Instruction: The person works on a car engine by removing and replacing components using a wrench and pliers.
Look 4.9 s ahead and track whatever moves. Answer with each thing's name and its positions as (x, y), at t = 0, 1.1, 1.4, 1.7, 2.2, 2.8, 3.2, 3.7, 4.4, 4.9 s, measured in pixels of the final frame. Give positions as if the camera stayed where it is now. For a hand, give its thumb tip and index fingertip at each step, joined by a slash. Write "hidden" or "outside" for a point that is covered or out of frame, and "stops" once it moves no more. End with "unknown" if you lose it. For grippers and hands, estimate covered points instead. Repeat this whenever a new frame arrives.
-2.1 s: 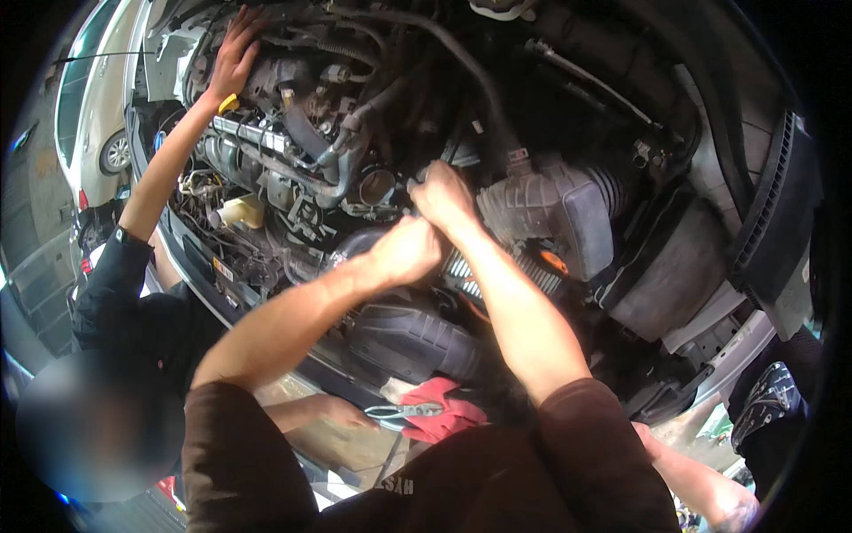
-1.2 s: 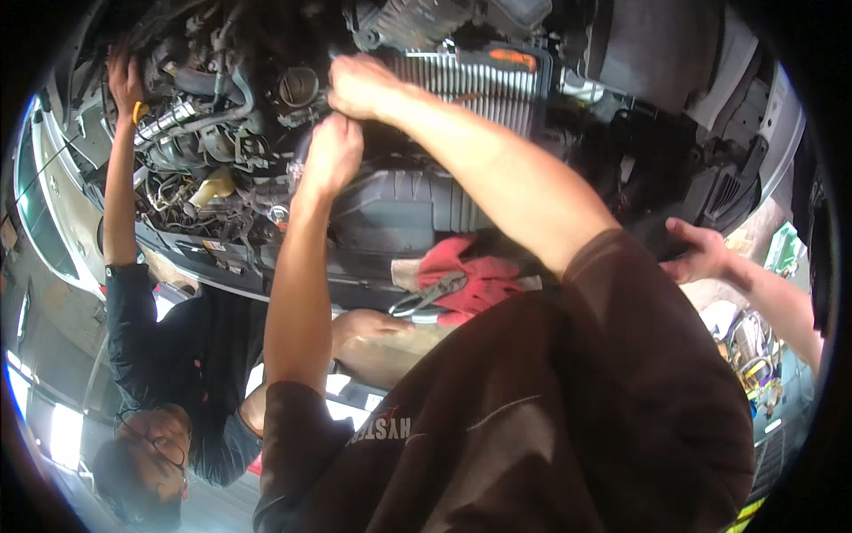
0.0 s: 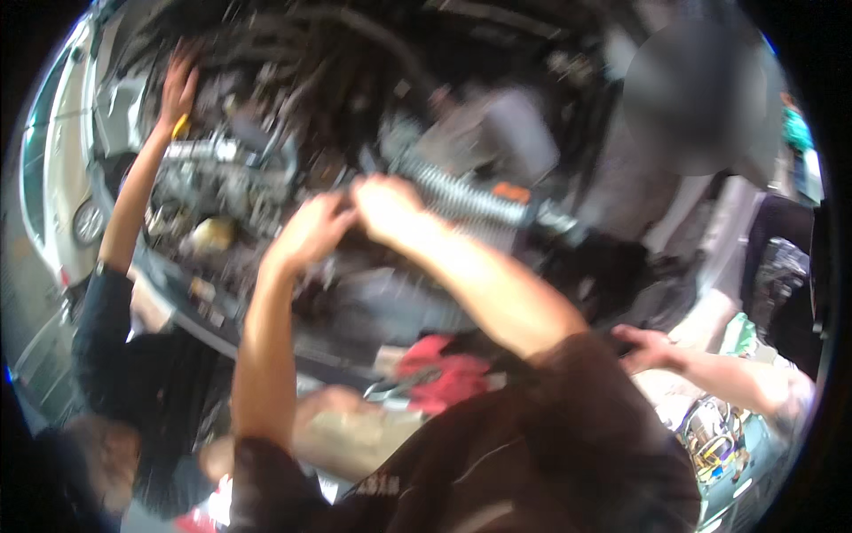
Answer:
L-shaped metal socket wrench: hidden hidden hidden hidden (341, 239) (333, 253) (310, 222) (313, 221) (318, 218) (339, 198)
left hand: (349, 217)/(342, 208) (337, 171)/(353, 171) (355, 160)/(372, 190) (369, 152)/(379, 182) (305, 226)/(322, 239) (297, 234)/(310, 239) (276, 206)/(296, 217) (308, 156)/(303, 197) (285, 199)/(305, 202) (297, 199)/(315, 194)
right hand: (358, 219)/(360, 205) (372, 209)/(375, 209) (373, 204)/(385, 201) (377, 201)/(387, 199) (359, 226)/(360, 213) (351, 222)/(357, 211) (333, 216)/(348, 213) (333, 212)/(342, 211) (344, 195)/(349, 181) (358, 169)/(353, 161)

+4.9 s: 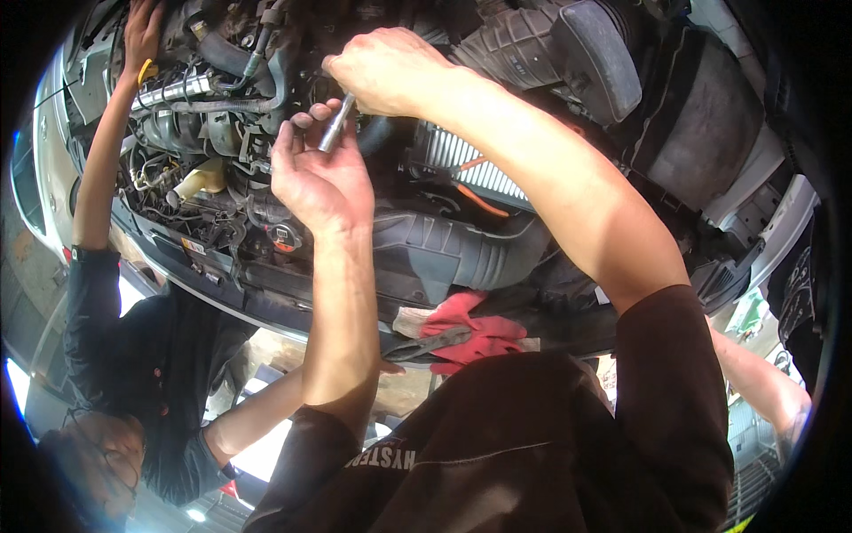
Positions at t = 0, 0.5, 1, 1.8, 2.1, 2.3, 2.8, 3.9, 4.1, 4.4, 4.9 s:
L-shaped metal socket wrench: (337, 124) (319, 106) (331, 75) (365, 123) (378, 114) (361, 86) hidden (357, 163) (357, 171) (356, 172) (365, 131)
left hand: (281, 129)/(304, 121) (246, 71)/(265, 113) (281, 35)/(293, 77) (362, 112)/(374, 122) (368, 112)/(384, 124) (360, 91)/(356, 95) (348, 18)/(349, 64) (362, 163)/(355, 157) (362, 173)/(355, 168) (357, 174)/(348, 170) (332, 80)/(354, 107)
right hand: (362, 87)/(355, 78) (336, 103)/(349, 99) (340, 93)/(354, 94) (386, 103)/(389, 90) (383, 93)/(386, 81) (378, 87)/(386, 79) (378, 92)/(388, 91) (383, 143)/(389, 126) (380, 153)/(384, 135) (375, 150)/(379, 136) (377, 144)/(383, 140)

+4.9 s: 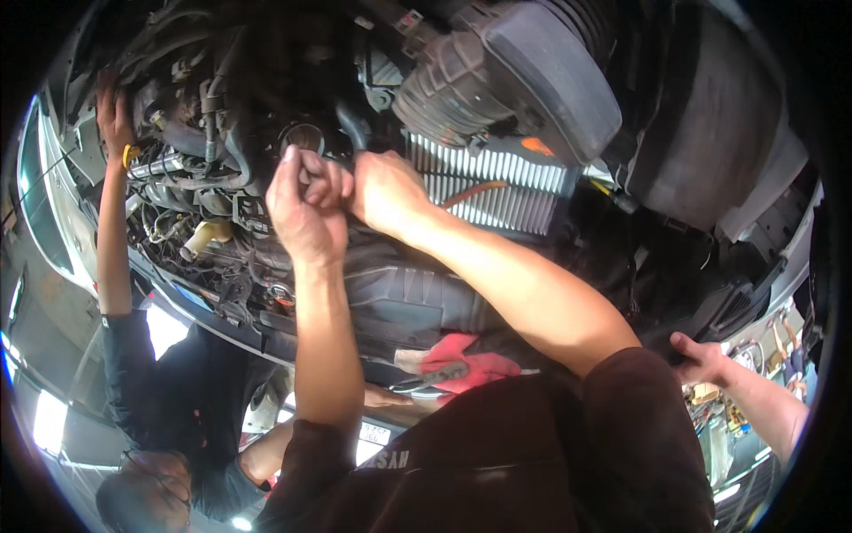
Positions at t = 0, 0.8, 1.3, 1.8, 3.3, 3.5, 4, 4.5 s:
L-shaped metal socket wrench: (333, 191) (355, 186) (468, 437) (486, 501) (329, 350) stops
orange-handled pliers: (465, 197) (465, 197) (465, 197) (465, 197) (465, 197) (465, 197) (459, 197) (438, 291)
orange and black screwdriver: (535, 147) (535, 147) (535, 147) (535, 147) (535, 147) (535, 147) (535, 147) (429, 217)
left hand: (286, 151)/(313, 174) (301, 153)/(317, 149) (415, 376)/(440, 361) (427, 477)/(450, 466) (390, 400)/(395, 392) (312, 363)/(303, 351) (287, 340)/(274, 334) (288, 342)/(277, 335)
right hand: (355, 192)/(363, 184) (368, 175)/(374, 169) (451, 384)/(435, 357) (511, 475)/(486, 443) (359, 341)/(340, 320) (479, 276)/(484, 243) (459, 197)/(448, 163) (398, 278)/(394, 241)

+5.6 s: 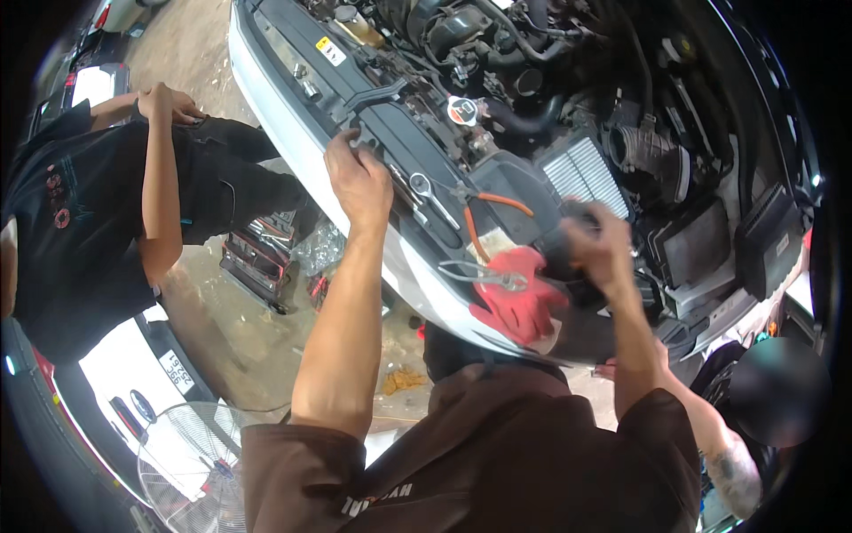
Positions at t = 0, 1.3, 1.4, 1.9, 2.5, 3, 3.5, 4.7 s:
orange and black screwdriver: (572, 229) (447, 244) stops
right hand: (566, 224)/(570, 219) (533, 88)/(549, 94) (520, 79)/(538, 87) (519, 75)/(518, 83) (559, 43)/(558, 28) (541, 37)/(546, 23) (522, 21)/(531, 22) (671, 205)/(680, 135)

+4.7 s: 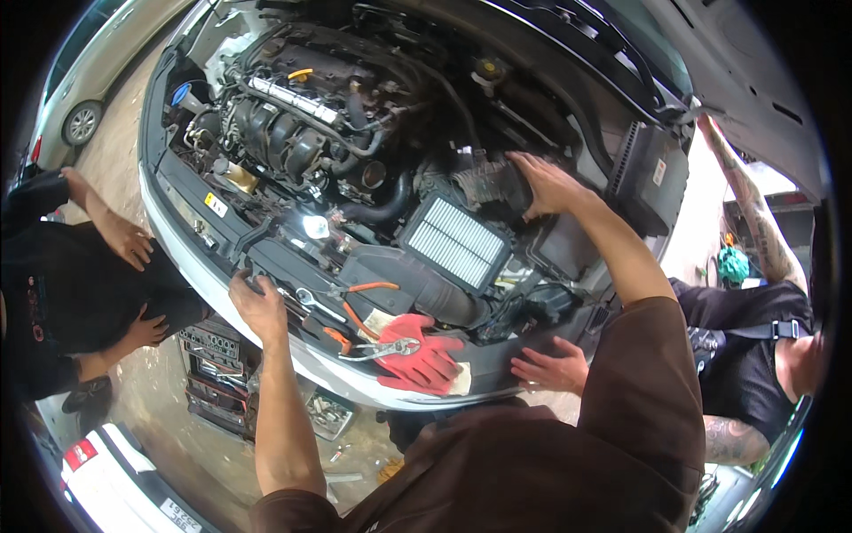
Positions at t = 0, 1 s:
air intake hose with resonator box: (494, 184) (314, 119)
right hand: (531, 216)/(511, 152) (287, 149)/(364, 99)

